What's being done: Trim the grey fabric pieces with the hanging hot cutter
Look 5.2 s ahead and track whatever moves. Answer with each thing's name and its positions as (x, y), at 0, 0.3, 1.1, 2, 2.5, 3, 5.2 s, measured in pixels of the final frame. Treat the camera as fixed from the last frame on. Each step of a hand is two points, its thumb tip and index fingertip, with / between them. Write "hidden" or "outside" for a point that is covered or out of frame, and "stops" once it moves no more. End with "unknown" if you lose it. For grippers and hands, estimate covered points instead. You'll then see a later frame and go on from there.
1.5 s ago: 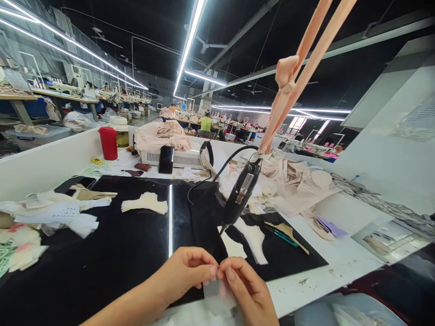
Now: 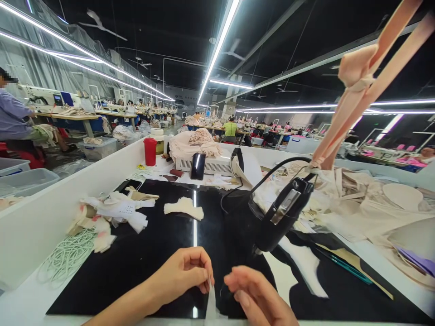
translucent grey fabric piece: (211, 303) (205, 293) (212, 276) (213, 274) (213, 274) (213, 272) (208, 274)
translucent grey fabric piece: (304, 263) (304, 263) (304, 263) (293, 249) (329, 248) (245, 299) (216, 273)
left hand: (213, 278)/(208, 278) (207, 257)/(206, 271) (201, 272)/(208, 269) (195, 271)/(204, 265) (196, 269)/(204, 264) (208, 281)/(212, 281) (205, 255)/(198, 259)

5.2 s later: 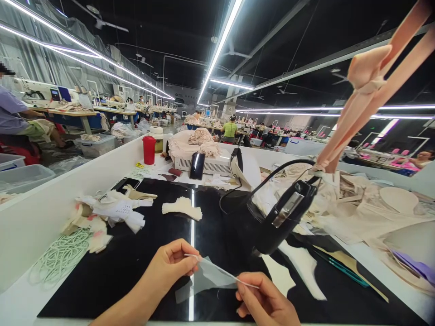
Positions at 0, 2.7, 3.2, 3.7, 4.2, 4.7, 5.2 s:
translucent grey fabric piece: (214, 275) (201, 276) (201, 278) (207, 273) (205, 274) stops
left hand: (204, 257)/(196, 261) (212, 301)/(204, 292) (211, 290)/(203, 292) (203, 273)/(204, 268) (193, 282)/(193, 289) stops

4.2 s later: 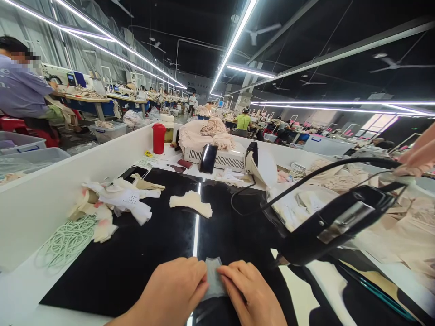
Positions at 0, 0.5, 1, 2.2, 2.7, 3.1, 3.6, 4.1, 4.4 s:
translucent grey fabric piece: (213, 278) (212, 279) (212, 279) (226, 295) stops
translucent grey fabric piece: (213, 278) (212, 279) (212, 279) (226, 295) stops
black hot cutter: (333, 225) (333, 225) (333, 225) (333, 225) (321, 216) (297, 230) (288, 226) (288, 225) (283, 226)
left hand: (199, 283)/(199, 291) (199, 285)/(200, 291) (198, 286)/(199, 293) (227, 306)/(218, 292) (226, 316)/(217, 299) (229, 316)/(217, 298) (231, 320)/(218, 298) (232, 324)/(217, 297) (231, 317)/(217, 298)

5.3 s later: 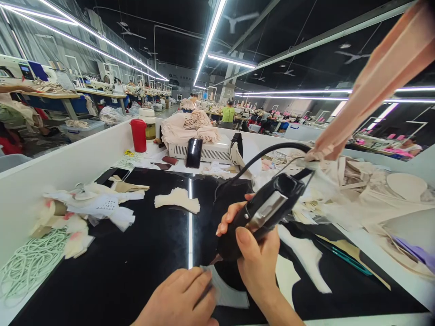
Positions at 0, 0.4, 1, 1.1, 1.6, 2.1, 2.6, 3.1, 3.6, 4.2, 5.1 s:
translucent grey fabric piece: (218, 288) (218, 288) (218, 288) (218, 288) (218, 288) (218, 288) (218, 288) (218, 288) (219, 283) (196, 285) (185, 301)
translucent grey fabric piece: (218, 288) (218, 288) (218, 288) (218, 288) (218, 288) (218, 288) (218, 288) (218, 288) (219, 283) (196, 285) (185, 301)
black hot cutter: (262, 216) (317, 246) (315, 250) (317, 251) (315, 250) (316, 250) (319, 248) (324, 256) (329, 254) (260, 243) (245, 247)
left hand: (220, 311)/(212, 292) outside/(219, 290) (222, 325)/(223, 294) (223, 325)/(223, 293) outside/(235, 293) (241, 324)/(238, 297) (243, 323)/(239, 297) (243, 325)/(239, 298) (232, 319)/(239, 297) (175, 296)/(180, 292) (176, 307)/(181, 302)
right hand: (235, 222)/(246, 202) (291, 250)/(293, 227) (287, 255)/(294, 230) (288, 256)/(295, 231) (285, 255)/(295, 232) (285, 251)/(296, 233) (286, 247)/(298, 231) (296, 256)/(302, 236) (302, 255)/(307, 235) (231, 248)/(242, 225) (213, 256)/(227, 230)

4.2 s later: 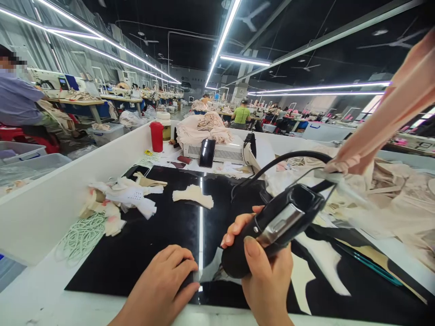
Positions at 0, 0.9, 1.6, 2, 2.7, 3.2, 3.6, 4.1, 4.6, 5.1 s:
translucent grey fabric piece: (212, 270) (203, 281) (203, 281) (203, 281) (203, 281) (228, 272) (223, 273) (223, 273) (216, 279) (212, 260)
translucent grey fabric piece: (212, 270) (203, 281) (203, 281) (203, 281) (203, 281) (228, 272) (223, 273) (223, 273) (216, 279) (212, 260)
black hot cutter: (273, 230) (258, 232) (252, 232) (258, 236) (286, 219) (279, 217) (274, 218) (274, 226) (267, 233) (301, 223)
left hand: (194, 277)/(198, 274) (196, 283)/(200, 281) (191, 295)/(199, 287) (190, 290)/(194, 282) (196, 272)/(209, 271) (215, 301)/(227, 262) (217, 313)/(229, 260) (216, 315)/(230, 259) (215, 318)/(231, 256) (193, 235)/(195, 245)
right hand: (247, 231)/(256, 214) (231, 237)/(243, 218) (224, 234)/(233, 216) (233, 243)/(240, 220) (252, 224)/(259, 210) (252, 218)/(265, 202) (247, 219)/(258, 205) (248, 228)/(257, 212) (244, 238)/(252, 217) (272, 220)/(282, 209)

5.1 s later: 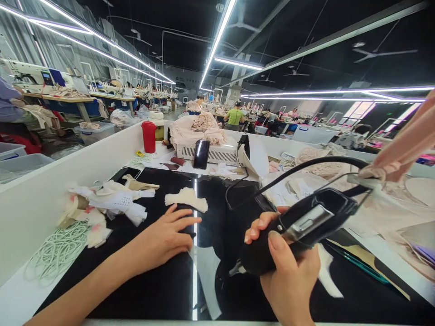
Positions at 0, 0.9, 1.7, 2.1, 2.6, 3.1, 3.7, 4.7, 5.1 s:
translucent grey fabric piece: (206, 269) (204, 269) (206, 271) (215, 269) (220, 274) (219, 276) (221, 276) (223, 282) (223, 281)
translucent grey fabric piece: (206, 269) (204, 269) (206, 271) (215, 269) (220, 274) (219, 276) (221, 276) (223, 282) (223, 281)
black hot cutter: (298, 230) (278, 233) (291, 259) (306, 252) (308, 239) (297, 245) (298, 251) (324, 247) (314, 249)
left hand: (185, 243)/(187, 253) (206, 324)/(217, 267) (206, 322)/(217, 266) (206, 301)/(215, 266) (207, 285)/(219, 292) (205, 295)/(221, 289) (205, 313)/(226, 296) (213, 321)/(228, 295) (214, 325)/(235, 297)
right hand: (268, 227)/(278, 214) (251, 234)/(261, 218) (258, 263)/(266, 236) (274, 252)/(283, 234) (273, 234)/(285, 220) (264, 245)/(274, 227) (265, 252)/(275, 231) (286, 237)/(302, 227) (279, 243)/(293, 229)

